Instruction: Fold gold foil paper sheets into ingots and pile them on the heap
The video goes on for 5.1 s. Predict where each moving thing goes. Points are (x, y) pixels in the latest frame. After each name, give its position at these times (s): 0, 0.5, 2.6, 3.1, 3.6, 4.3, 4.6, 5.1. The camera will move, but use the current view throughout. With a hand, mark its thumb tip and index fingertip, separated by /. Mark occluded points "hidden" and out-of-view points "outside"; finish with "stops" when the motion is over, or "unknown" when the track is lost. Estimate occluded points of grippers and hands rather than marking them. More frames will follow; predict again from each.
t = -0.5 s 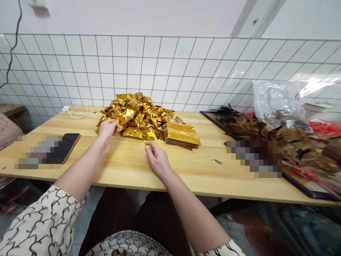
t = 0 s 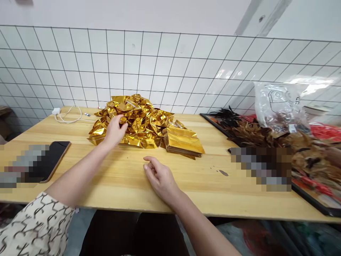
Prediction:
gold foil sheet with tan back: hidden (184, 138) hidden hidden (176, 129) (139, 144) (138, 153) (135, 160)
left hand: (127, 125)/(126, 118) (141, 170)/(145, 168) (144, 175)/(141, 174) (148, 167)/(139, 169) (145, 155)/(146, 154) (130, 147)/(127, 142) (126, 153)/(126, 147) (124, 151)/(123, 146)
right hand: (145, 164)/(140, 160) (171, 145)/(173, 136) unknown

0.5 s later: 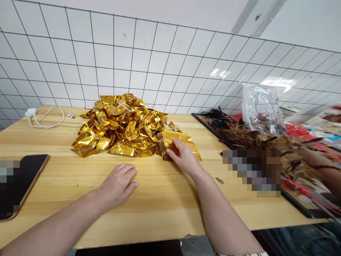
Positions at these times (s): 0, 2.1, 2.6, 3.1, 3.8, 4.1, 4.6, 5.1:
gold foil sheet with tan back: (178, 140) hidden hidden (171, 133) (131, 152) (131, 162) (128, 170) (128, 170)
left hand: (135, 181)/(138, 177) (137, 186)/(135, 183) (142, 176)/(132, 179) (139, 163)/(139, 161) (121, 156)/(118, 150) (117, 164)/(116, 156) (114, 161)/(114, 155) (116, 161)/(114, 154)

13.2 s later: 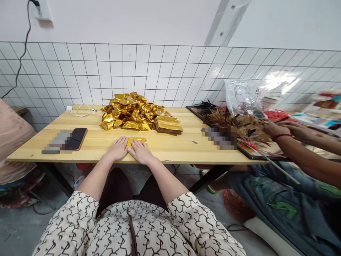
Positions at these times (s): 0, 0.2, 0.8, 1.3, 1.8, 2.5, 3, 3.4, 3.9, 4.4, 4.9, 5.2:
left hand: (129, 147)/(128, 139) (131, 147)/(127, 139) (138, 148)/(134, 141) (129, 147)/(129, 140) (126, 141)/(128, 139) (124, 141)/(122, 130) (120, 140)/(122, 133) (119, 140)/(122, 141) (123, 143)/(129, 142) (129, 144)/(130, 147) (131, 142)/(129, 146) (126, 139)/(124, 144)
right hand: (126, 146)/(130, 141) (135, 148)/(138, 141) (135, 149)/(137, 141) (126, 145)/(129, 139) (142, 140)/(140, 140) (146, 142)/(143, 133) (147, 141)/(142, 136) (146, 141)/(140, 139) (143, 143)/(137, 143) (137, 145)/(131, 140) (135, 145)/(132, 143) (142, 145)/(138, 145)

